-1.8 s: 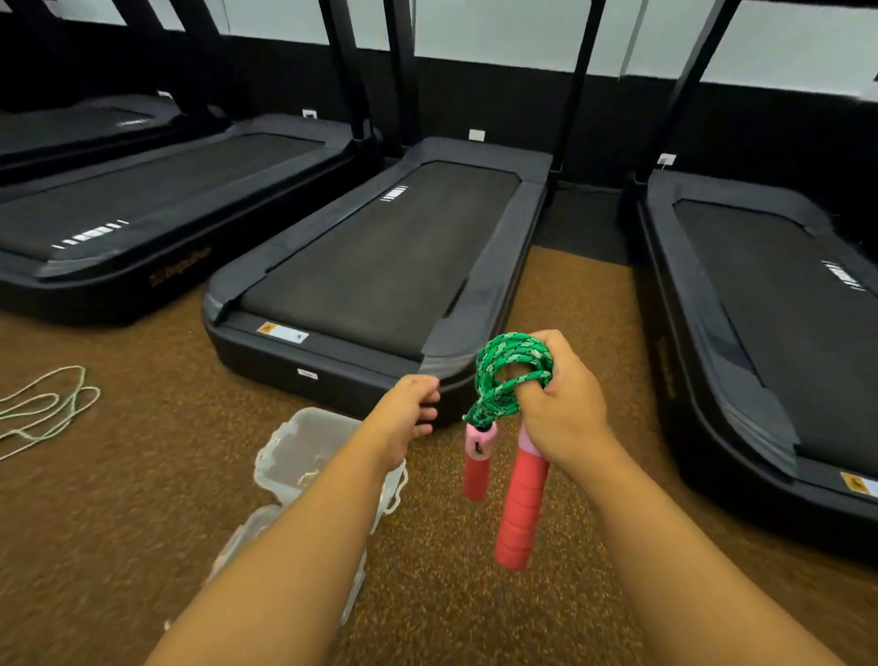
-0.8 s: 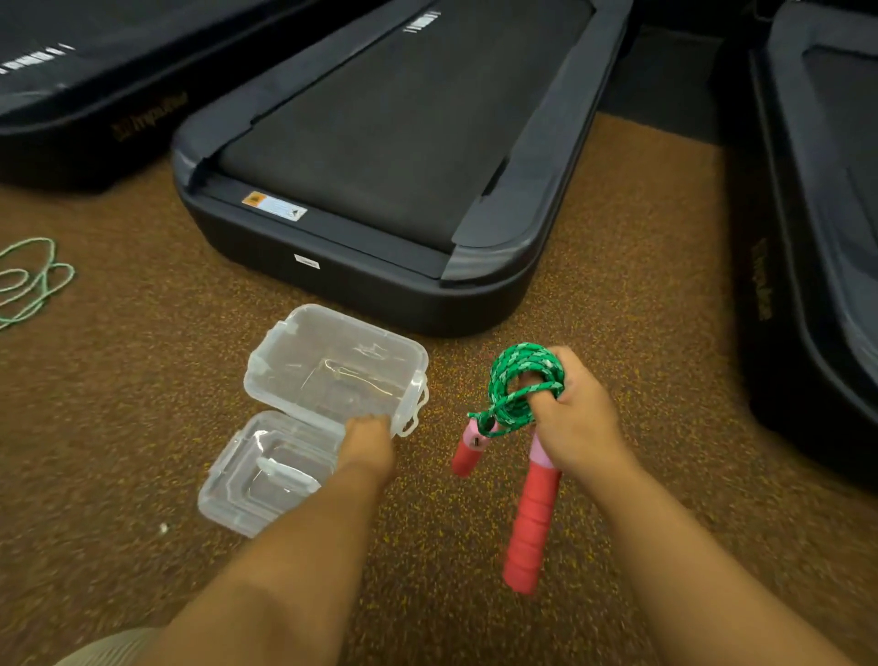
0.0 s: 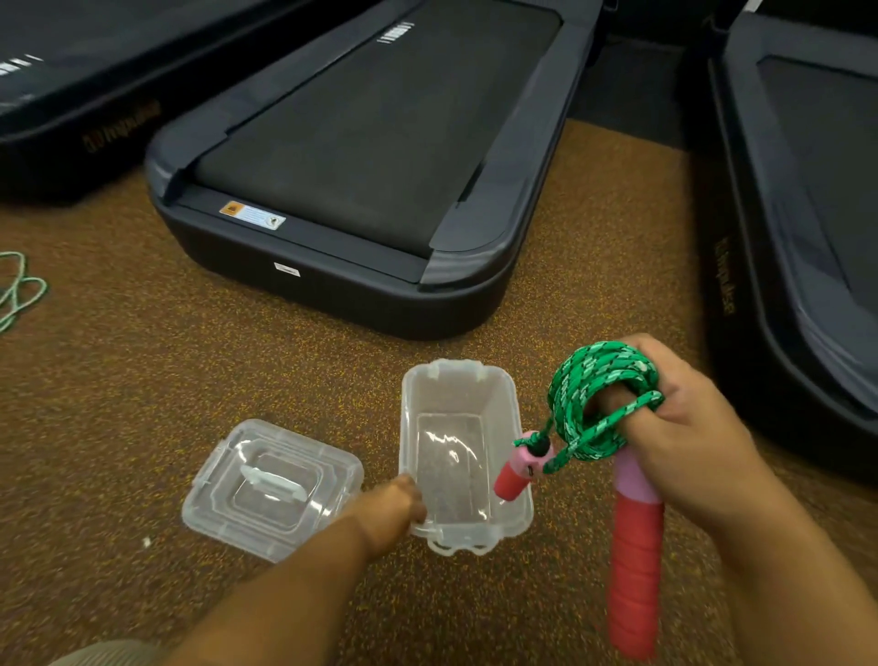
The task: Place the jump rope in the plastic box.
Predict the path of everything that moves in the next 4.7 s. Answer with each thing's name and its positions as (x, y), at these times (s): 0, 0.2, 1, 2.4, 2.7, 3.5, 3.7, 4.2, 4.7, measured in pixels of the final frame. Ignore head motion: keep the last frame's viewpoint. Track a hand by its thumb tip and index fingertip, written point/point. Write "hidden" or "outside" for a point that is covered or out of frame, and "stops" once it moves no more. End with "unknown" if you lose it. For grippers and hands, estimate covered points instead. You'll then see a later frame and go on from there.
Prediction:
green jump rope with red handles: (597, 428) (588, 444) (486, 426) (469, 480) (465, 488) (463, 492) (471, 492) stops
clear plastic box: (462, 453) (473, 470) (471, 487) stops
left hand: (407, 517)/(425, 514) (431, 543)/(445, 495) (476, 463)/(474, 434) (487, 504)/(475, 429) (478, 475)/(464, 455) (451, 496)/(434, 459) (458, 471)/(462, 465) (363, 468)/(361, 465) (318, 475)/(318, 477)
right hand: (590, 383)/(581, 375) (595, 410)/(576, 393) (519, 414)/(504, 382) (489, 459)/(486, 447) (467, 490)/(480, 460) (485, 515)/(482, 476) (470, 534)/(459, 521) (452, 550)/(436, 543) (460, 552)/(442, 546)

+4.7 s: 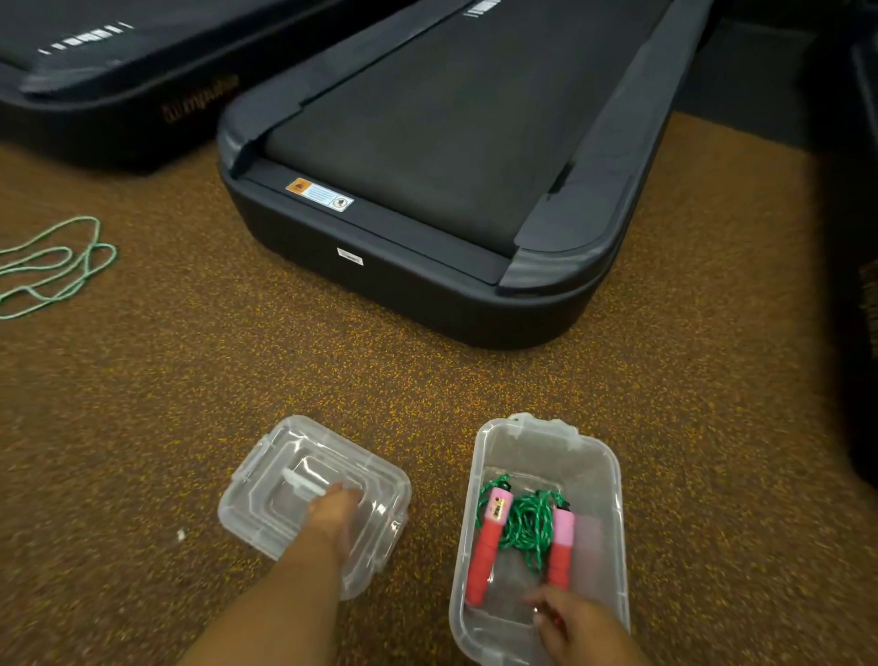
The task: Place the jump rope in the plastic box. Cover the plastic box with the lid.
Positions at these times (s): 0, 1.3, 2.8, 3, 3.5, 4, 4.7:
green jump rope with red handles: (524, 531) (524, 531) (520, 527) (517, 522) (509, 533) (505, 533) (504, 539)
clear plastic box: (539, 542) (545, 559) (535, 553) (531, 555) (524, 556) stops
clear plastic lid with handle: (314, 500) (561, 551) (548, 547) (544, 549) (539, 553) stops
left hand: (363, 490)/(361, 490) (544, 525)/(556, 454) (479, 534)/(467, 530) (485, 557)/(480, 562) (566, 635)/(571, 637) (476, 548)/(467, 565) (452, 537)/(416, 507)
right hand: (528, 623)/(510, 617) (592, 586)/(607, 536) (593, 641)/(595, 640) (614, 624)/(612, 616) (611, 591)/(624, 585) (615, 607)/(627, 600) (610, 629)/(613, 621)

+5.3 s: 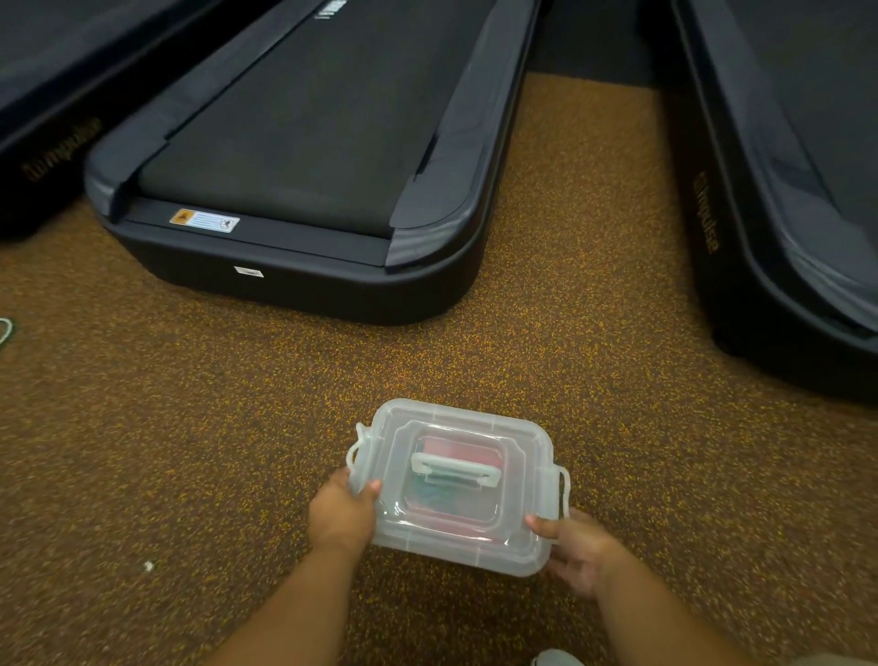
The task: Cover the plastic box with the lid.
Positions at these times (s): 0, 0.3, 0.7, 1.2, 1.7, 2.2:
green jump rope with red handles: (453, 486) (451, 485) (459, 462) (461, 461) stops
clear plastic box: (457, 492) (456, 492) (463, 471) (463, 468) stops
clear plastic lid with handle: (457, 482) (457, 482) (463, 460) (463, 456) stops
left hand: (375, 480)/(356, 476) (374, 479)/(357, 470) (386, 461)/(364, 449) (388, 468)/(367, 456) (387, 462)/(371, 453) (388, 463)/(376, 459)
right hand: (521, 529)/(537, 513) (516, 529)/(534, 510) (531, 499)/(547, 480) (536, 483)/(559, 472) (537, 476)/(562, 469) (536, 480)/(556, 453)

